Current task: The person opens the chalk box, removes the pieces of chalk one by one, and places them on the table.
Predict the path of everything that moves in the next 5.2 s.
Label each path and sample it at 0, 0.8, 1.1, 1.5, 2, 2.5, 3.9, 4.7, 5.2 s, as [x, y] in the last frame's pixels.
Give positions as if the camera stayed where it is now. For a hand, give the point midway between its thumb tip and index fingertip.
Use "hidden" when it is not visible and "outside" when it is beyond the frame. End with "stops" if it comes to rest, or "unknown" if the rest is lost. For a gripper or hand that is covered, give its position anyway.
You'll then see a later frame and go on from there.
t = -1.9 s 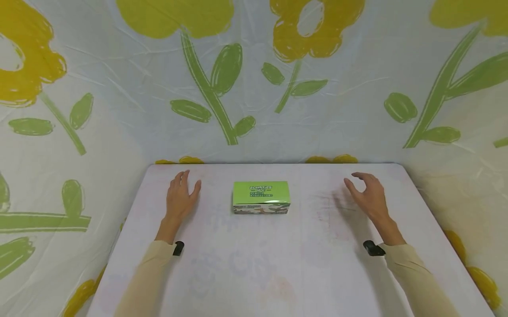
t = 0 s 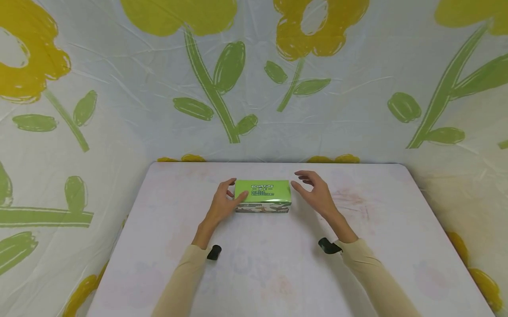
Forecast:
left hand: [250, 186] [251, 197] [252, 199] stops
right hand: [302, 178] [280, 192] [276, 199] [273, 201] [274, 200] [274, 195] [275, 192] [298, 189] [301, 185]

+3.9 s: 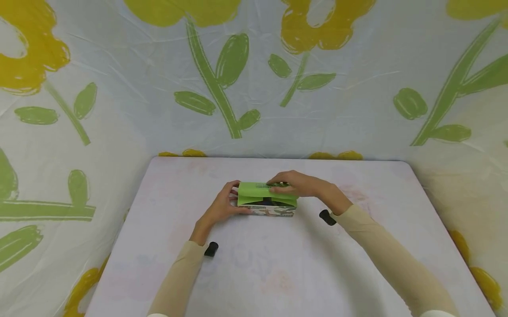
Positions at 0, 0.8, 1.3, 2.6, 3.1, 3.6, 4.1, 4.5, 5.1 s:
right hand: [277, 188] [300, 186] [303, 182] [299, 176] [299, 181] [301, 180] [302, 190] [296, 199] [302, 197]

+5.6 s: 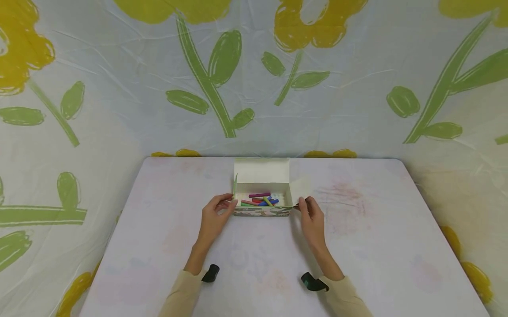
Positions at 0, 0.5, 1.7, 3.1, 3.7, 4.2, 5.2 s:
yellow chalk stick: [268, 202] [268, 202] [268, 202] [268, 202] [267, 200] [265, 197] [298, 181]
left hand: [242, 199] [237, 202] [239, 204] [254, 205] stops
right hand: [307, 200] [308, 202] [304, 206] [281, 192] [273, 196] [270, 196] [306, 171]

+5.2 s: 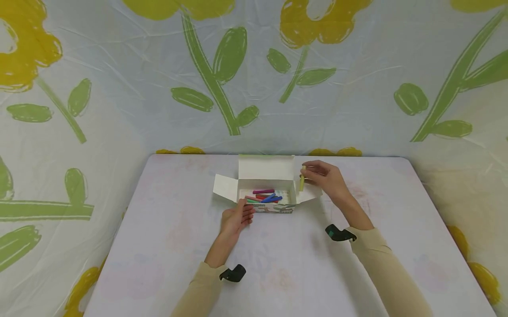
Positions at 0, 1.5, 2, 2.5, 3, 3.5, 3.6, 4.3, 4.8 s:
yellow chalk stick: [302, 180] [330, 195] stops
right hand: [311, 169] [340, 185] [340, 185] [339, 174] [322, 167] [297, 173] [293, 175] [276, 194] [274, 199]

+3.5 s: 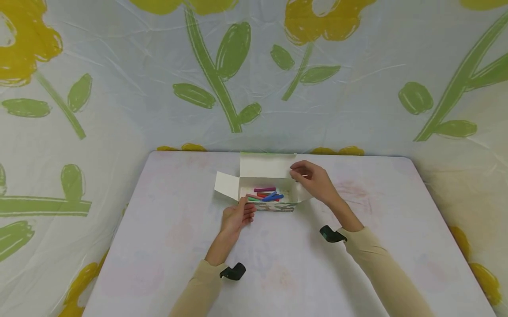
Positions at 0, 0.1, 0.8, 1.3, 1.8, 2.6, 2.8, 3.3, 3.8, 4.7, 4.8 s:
dark blue chalk stick: [275, 197] [275, 197] [275, 197] [270, 199] [267, 195] [281, 185] [288, 180] [307, 172] [333, 171] [341, 192] [341, 193]
right hand: [300, 172] [295, 174] [278, 192] [276, 197] [274, 195] [288, 179] [295, 175] [318, 164] [343, 164] [353, 186] [352, 187]

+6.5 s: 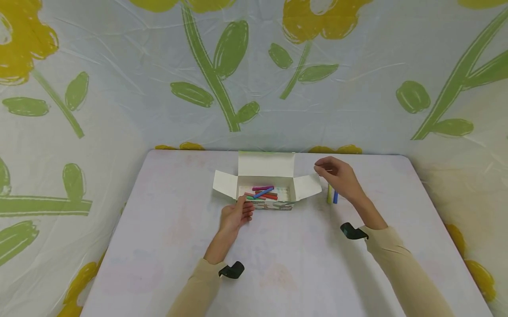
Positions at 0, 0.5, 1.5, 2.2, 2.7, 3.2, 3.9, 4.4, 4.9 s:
light blue chalk stick: [264, 192] [264, 192] [264, 192] [261, 193] [264, 187] [277, 184] [302, 169] [328, 165] [345, 175]
right hand: [324, 167] [302, 173] [267, 194] [263, 196] [268, 188] [282, 180] [313, 163] [340, 160] [356, 169]

